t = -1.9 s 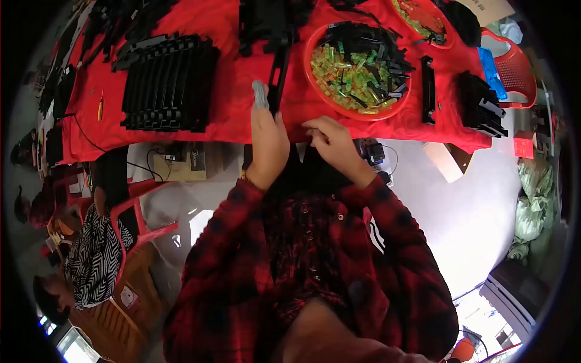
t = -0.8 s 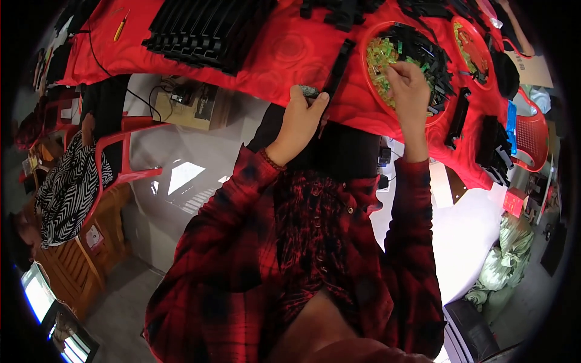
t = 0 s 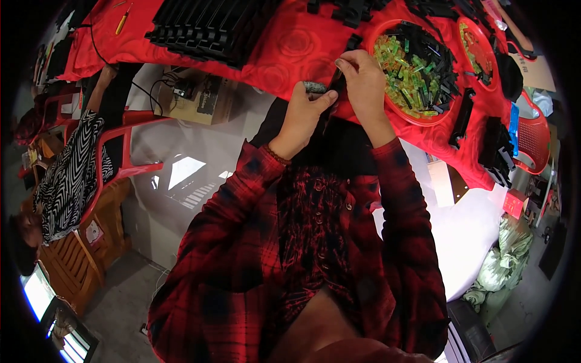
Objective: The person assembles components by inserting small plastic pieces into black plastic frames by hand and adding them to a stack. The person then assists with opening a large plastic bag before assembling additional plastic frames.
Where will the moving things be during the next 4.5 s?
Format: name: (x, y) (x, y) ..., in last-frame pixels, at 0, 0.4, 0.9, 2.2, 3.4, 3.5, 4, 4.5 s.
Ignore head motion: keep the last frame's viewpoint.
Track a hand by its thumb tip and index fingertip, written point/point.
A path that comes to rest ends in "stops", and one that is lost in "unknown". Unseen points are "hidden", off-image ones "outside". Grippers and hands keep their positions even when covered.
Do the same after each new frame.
long black plastic frame: (337, 83) (336, 84) (336, 83) (330, 90) (334, 98) (338, 100) stops
left hand: (332, 93)/(326, 88) (333, 92)/(326, 87) (334, 93)/(326, 88) (318, 68)/(343, 65) (323, 75)/(345, 74) (325, 78)/(346, 78) (324, 70)/(345, 67) (326, 74)/(346, 73)
right hand: (338, 60)/(346, 57) (336, 61)/(346, 61) (341, 63)/(343, 57) (327, 94)/(331, 92) (331, 99)/(338, 100) (334, 98)/(340, 97) (336, 109)/(338, 93) (336, 111)/(338, 107)

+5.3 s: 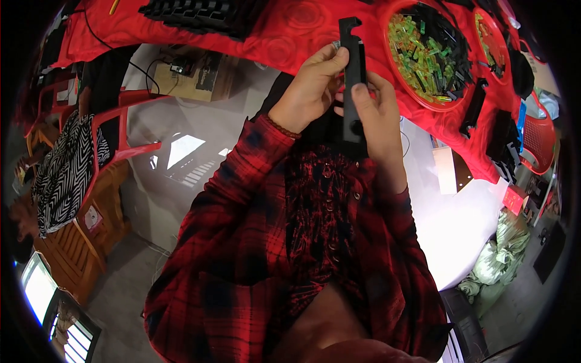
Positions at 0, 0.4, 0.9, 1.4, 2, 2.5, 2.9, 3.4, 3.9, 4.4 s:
long black plastic frame: (354, 78) (369, 74) (362, 74) (353, 70) (350, 71) (352, 69) (353, 69) (348, 65) stops
small yellow-green plastic vial: hidden (368, 73) (364, 72) (355, 70) (352, 67) (354, 66) (354, 69) (348, 65) (346, 61) (343, 63)
left hand: (343, 50)/(355, 53) (349, 51)/(365, 49) (351, 57)/(368, 56) (342, 55)/(357, 58) (341, 51)/(357, 61) (343, 49)/(360, 57) (345, 52)/(361, 60) (338, 51)/(355, 54) (335, 46)/(353, 43) (336, 45)/(353, 39)
right hand: (356, 86)/(360, 71) (373, 90)/(371, 68) (373, 85)/(362, 75) (357, 83)/(352, 68) (359, 81)/(350, 66) (357, 81)/(357, 59) (356, 80)/(357, 60) (353, 78)/(351, 58) (350, 79)/(356, 51) (346, 81)/(365, 47)

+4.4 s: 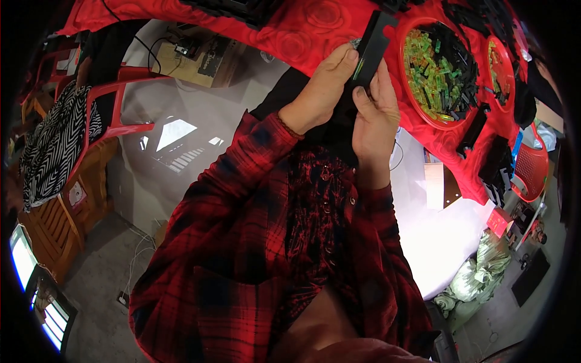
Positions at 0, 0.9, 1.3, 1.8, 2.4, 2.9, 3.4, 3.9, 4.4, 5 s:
long black plastic frame: (363, 69) (362, 67) (360, 76) (376, 97) (384, 107) (381, 96) (376, 96) stops
small yellow-green plastic vial: (358, 69) (356, 67) (364, 76) (374, 89) (385, 104) hidden hidden hidden hidden hidden
left hand: (354, 50)/(371, 47) (346, 49)/(366, 51) (352, 55)/(369, 60) (375, 91)/(385, 98) (380, 93)/(396, 106) (371, 83)/(389, 91) (365, 83)/(376, 96) (366, 81)/(377, 94) (364, 79)/(376, 87) (364, 86)/(379, 89)
right hand: (358, 87)/(381, 57) (362, 88)/(371, 64) (359, 95)/(375, 71) (416, 74)/(407, 65) (416, 77)/(406, 77) (376, 96)/(403, 71) (372, 94)/(384, 81) (375, 94)/(386, 77) (358, 97)/(387, 74) (374, 95)/(386, 76)

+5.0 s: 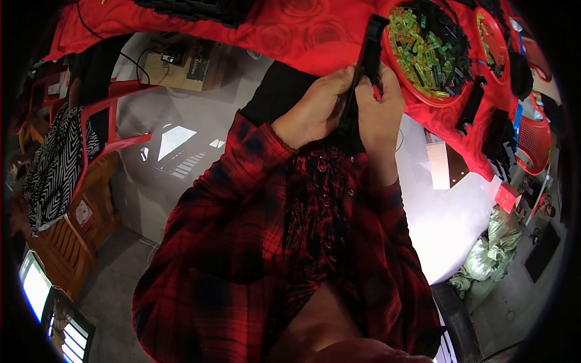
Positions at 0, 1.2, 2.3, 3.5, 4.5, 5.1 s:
long black plastic frame: (362, 77) (336, 47) (343, 42) (339, 43) (339, 29) (347, 38)
small yellow-green plastic vial: hidden hidden hidden hidden (337, 27) (346, 37)
small black plastic strip: hidden hidden (431, 72) (415, 54) (379, 48) (378, 52)
left hand: (350, 70)/(367, 71) (322, 30)/(343, 50) (350, 38)/(348, 47) (353, 42)/(350, 46) (363, 40)/(354, 32) (330, 13)/(362, 38)
right hand: (361, 77)/(371, 57) (423, 67)/(422, 59) (433, 82)/(435, 68) (423, 53)/(403, 37) (413, 58)/(406, 41) (396, 51)/(390, 47)

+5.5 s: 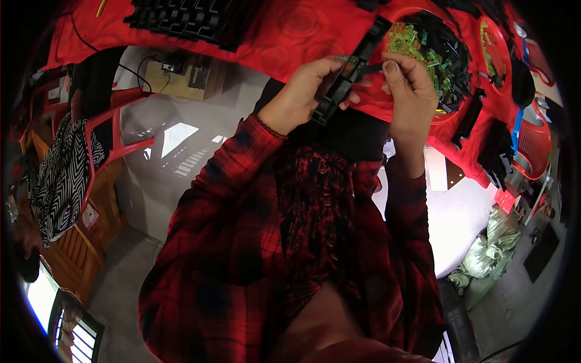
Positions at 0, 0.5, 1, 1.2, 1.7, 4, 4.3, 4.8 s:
long black plastic frame: (350, 71) (353, 77) (354, 80) (356, 81) (359, 85) (360, 88) (356, 84) (354, 85)
small black plastic strip: (370, 69) (355, 74) (353, 79) (355, 81) (359, 84) hidden hidden hidden
left hand: (334, 62)/(359, 68) (340, 61)/(362, 72) (342, 64)/(362, 76) (344, 64)/(363, 77) (362, 93)/(371, 81) (356, 91)/(359, 90) (354, 91)/(358, 86) (357, 88)/(363, 85)
right hand: (387, 62)/(386, 56) (366, 63)/(368, 60) (361, 64)/(365, 64) (362, 67)/(367, 68) (367, 70)/(373, 72) (362, 81)/(371, 71) (360, 80)/(372, 68) (355, 82)/(367, 59)

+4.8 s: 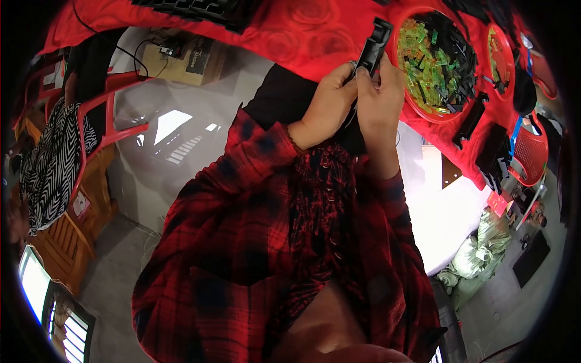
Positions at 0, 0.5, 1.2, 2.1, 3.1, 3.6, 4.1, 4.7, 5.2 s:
long black plastic frame: (361, 76) (371, 79) (376, 93) (380, 88) (337, 38) (336, 39) (347, 38) (342, 42) (338, 45)
small yellow-green plastic vial: hidden hidden hidden hidden hidden (415, 22) (362, 29) (348, 36) hidden
left hand: (365, 79)/(371, 77) (371, 81)/(372, 87) (377, 90)/(377, 96) (355, 80)/(378, 75) (324, 52)/(314, 39) (332, 46)/(317, 38) (340, 38)/(326, 30) (327, 49)/(323, 36) (324, 52)/(331, 35)
right hand: (363, 73)/(377, 51) (434, 47)/(406, 29) (447, 76)/(418, 52) (454, 59)/(422, 38) (422, 49)/(425, 45) (424, 33)/(423, 24) (368, 28)/(370, 22) (353, 35)/(357, 27) (345, 42)/(348, 33)

